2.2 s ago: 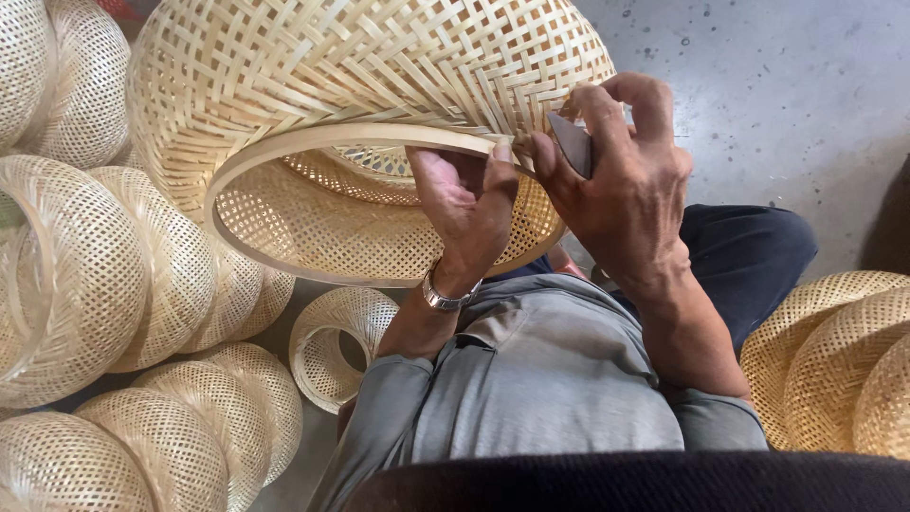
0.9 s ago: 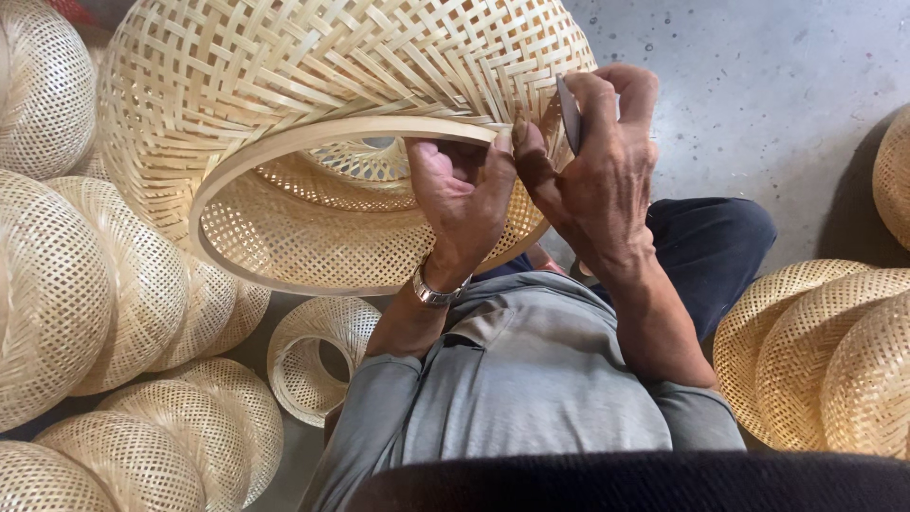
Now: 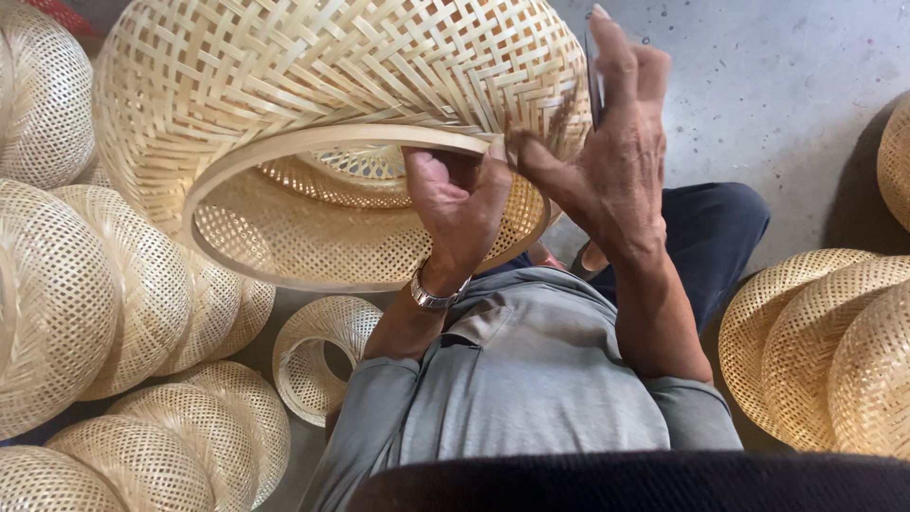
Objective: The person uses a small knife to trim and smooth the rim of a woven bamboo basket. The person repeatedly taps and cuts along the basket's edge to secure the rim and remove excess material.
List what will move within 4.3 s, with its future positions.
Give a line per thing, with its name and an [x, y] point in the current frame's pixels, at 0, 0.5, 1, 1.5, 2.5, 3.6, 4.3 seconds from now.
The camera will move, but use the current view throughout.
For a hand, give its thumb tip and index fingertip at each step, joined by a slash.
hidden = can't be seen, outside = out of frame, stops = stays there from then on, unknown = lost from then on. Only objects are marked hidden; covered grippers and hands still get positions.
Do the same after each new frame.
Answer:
large woven bamboo basket: [341, 128] [399, 94] [459, 84] [470, 89] [460, 96] stops
small knife with wooden handle: [600, 128] [649, 146] [660, 201] [652, 212] [696, 238] [690, 236] [681, 238]
left hand: [502, 153]/[458, 117] [573, 148]/[560, 127] [609, 172]/[611, 116] [606, 168]/[600, 113] [606, 167]/[593, 113] [607, 165]/[592, 114] [609, 162]/[601, 112]
right hand: [523, 135]/[602, 31] [592, 146]/[652, 83] [624, 156]/[668, 138] [622, 156]/[666, 150] [627, 197]/[661, 153] stops

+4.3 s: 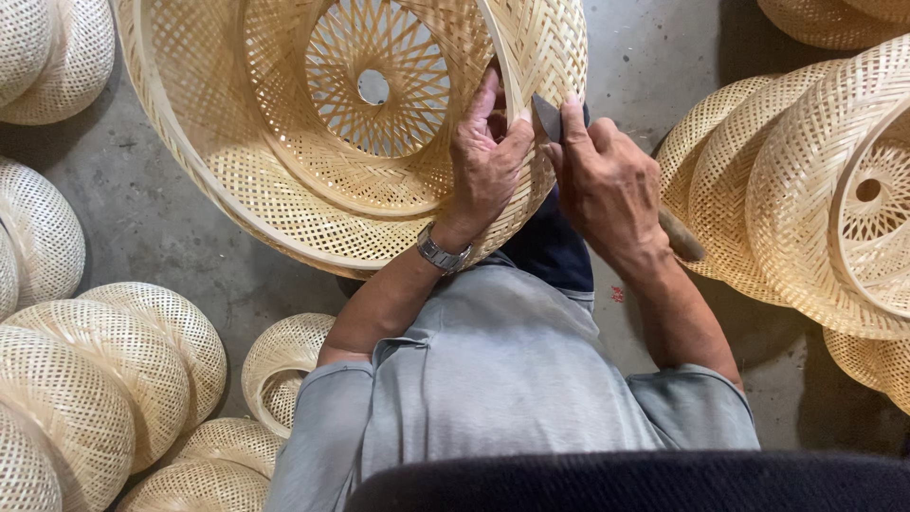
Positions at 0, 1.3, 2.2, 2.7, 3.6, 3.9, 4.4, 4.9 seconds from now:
small knife with wooden handle: [617, 181] [683, 147] [610, 94] [607, 93] [623, 114] [659, 163] [659, 156] [649, 159]
right hand: [550, 152]/[573, 97] [565, 139]/[574, 89] [529, 146]/[525, 91] [527, 132]/[532, 88] [573, 101]/[597, 66] [576, 140]/[598, 83] [556, 141]/[577, 86] [550, 142]/[570, 87]

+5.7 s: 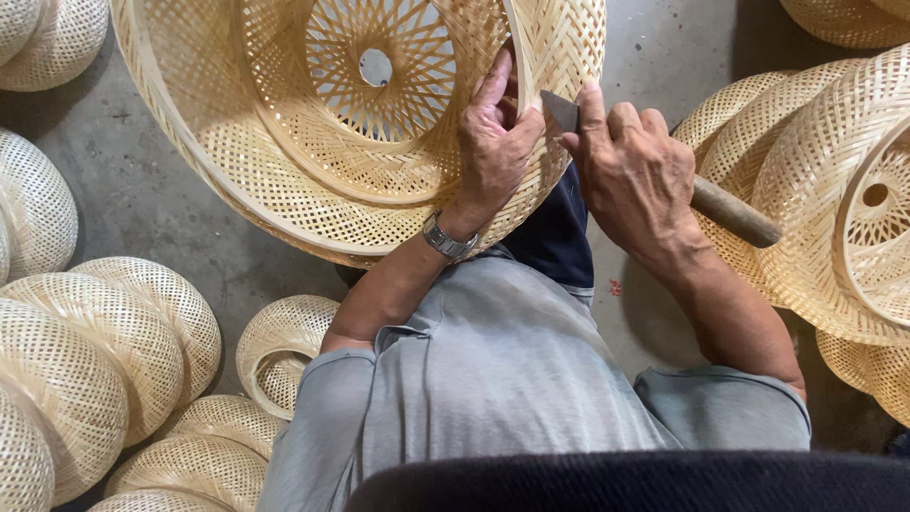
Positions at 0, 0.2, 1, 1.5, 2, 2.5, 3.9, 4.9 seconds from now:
large woven bamboo basket: [357, 74] [357, 74] [362, 79] [362, 76] [361, 77] [361, 76] [371, 80] [300, 107]
small knife with wooden handle: [660, 168] [659, 169] [629, 105] [631, 95] [626, 91] [665, 73] [603, 94] [628, 93]
left hand: [537, 106]/[512, 46] [538, 104]/[510, 45] [542, 104]/[513, 46] [549, 106]/[517, 45] [546, 109]/[514, 45] [534, 102]/[509, 45] [514, 84]/[517, 52] [414, 20]/outside
right hand: [562, 141]/[590, 85] [561, 139]/[591, 86] [560, 130]/[566, 81] [548, 131]/[546, 84] [541, 126]/[543, 78] [587, 76]/[612, 32] [561, 73]/[582, 37] [573, 71]/[606, 4]

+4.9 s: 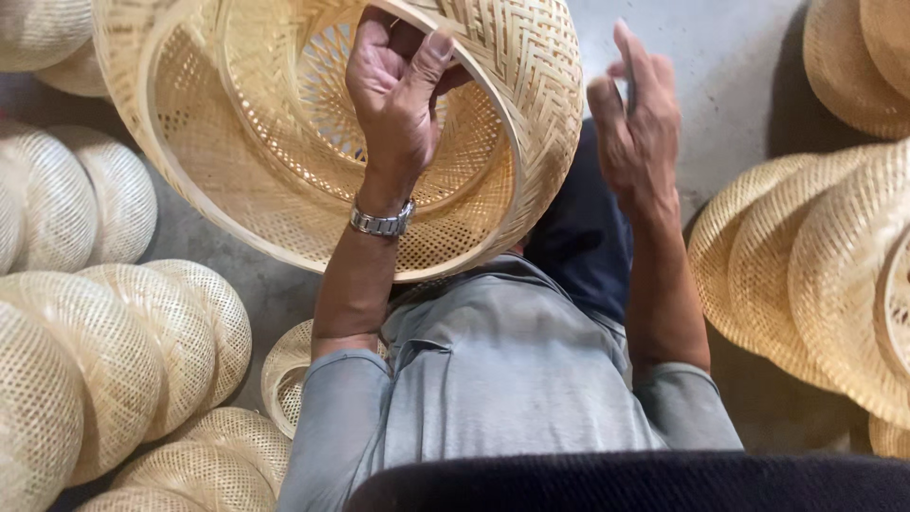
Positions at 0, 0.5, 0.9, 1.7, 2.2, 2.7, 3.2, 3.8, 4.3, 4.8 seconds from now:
large woven bamboo basket: [338, 102] [304, 127] [303, 145] stops
small knife with wooden handle: [633, 107] [560, 148] [610, 166] [585, 148] [549, 139] [561, 107] [547, 159] [546, 156] [602, 146] [588, 142]
left hand: [440, 32]/[422, 0] [393, 60]/[358, 26] [375, 87]/[306, 43] [370, 80]/[263, 44] [363, 111]/[305, 89] [370, 112]/[347, 99] [374, 110]/[349, 88] [382, 112]/[366, 97] [385, 116]/[365, 96] [396, 124]/[373, 100]
right hand: [582, 86]/[613, 28] [472, 152]/[490, 44] [598, 116]/[564, 94] [527, 151]/[547, 76] [471, 167]/[521, 35] [502, 105]/[523, 33] [468, 175]/[450, 111] [456, 193]/[440, 102] [502, 127]/[528, 129] [483, 118]/[520, 129]

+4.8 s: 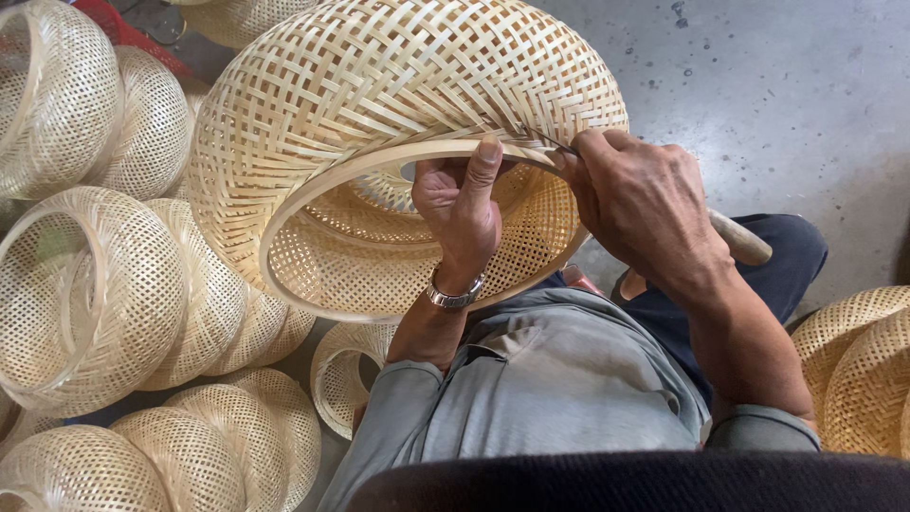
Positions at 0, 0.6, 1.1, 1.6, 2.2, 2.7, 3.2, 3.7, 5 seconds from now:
large woven bamboo basket: [407, 151] [409, 149] [409, 153] [410, 150] [409, 146] [436, 138] [531, 141] [541, 147] [524, 146]
small knife with wooden handle: [654, 195] [640, 199] [628, 212] [613, 192] [640, 144] [657, 220] [663, 273] [742, 236] [728, 217]
left hand: [488, 149]/[474, 127] [491, 147]/[478, 128] [494, 143]/[478, 127] [479, 144]/[468, 130] [475, 154]/[457, 120] [542, 112]/[545, 88] [647, 151]/[670, 129] [655, 161]/[682, 144] [643, 164]/[671, 144]
right hand: [562, 157]/[593, 173] [561, 157]/[586, 175] [557, 164]/[578, 178] [564, 160]/[574, 125] [583, 133]/[611, 75] [597, 193]/[633, 130] [628, 252]/[665, 236] [698, 214]/[717, 193] [664, 193]/[704, 135]

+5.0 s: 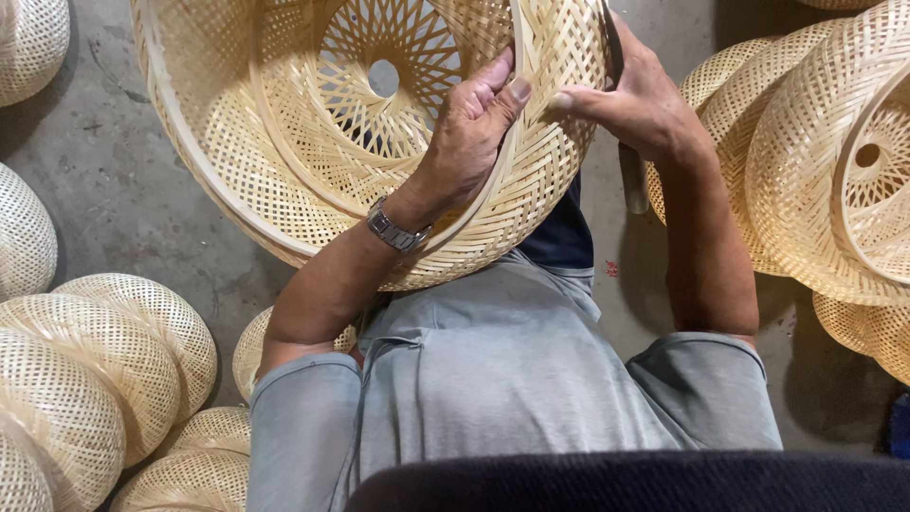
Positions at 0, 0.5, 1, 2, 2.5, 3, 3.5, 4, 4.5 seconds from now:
large woven bamboo basket: [373, 91] [375, 90] [368, 99] [359, 105] stops
small knife with wooden handle: [626, 111] [626, 112] [642, 125] [611, 119] [599, 97] [597, 96] [617, 108] [643, 151] [633, 153]
left hand: [523, 79]/[547, 39] [548, 138]/[529, 42] [544, 146]/[521, 56] [541, 157]/[522, 59] [549, 152]/[520, 51] [549, 151]/[522, 59] [544, 156]/[521, 58] [542, 147]/[518, 50] [545, 137]/[520, 51]
right hand: [554, 103]/[578, 13] [545, 111]/outside [576, 117]/[580, 93] [548, 134]/[554, 108] [558, 121]/[566, 94] [557, 118]/[570, 98] [553, 124]/[569, 105] [552, 191]/[555, 115] [539, 176]/[557, 97]

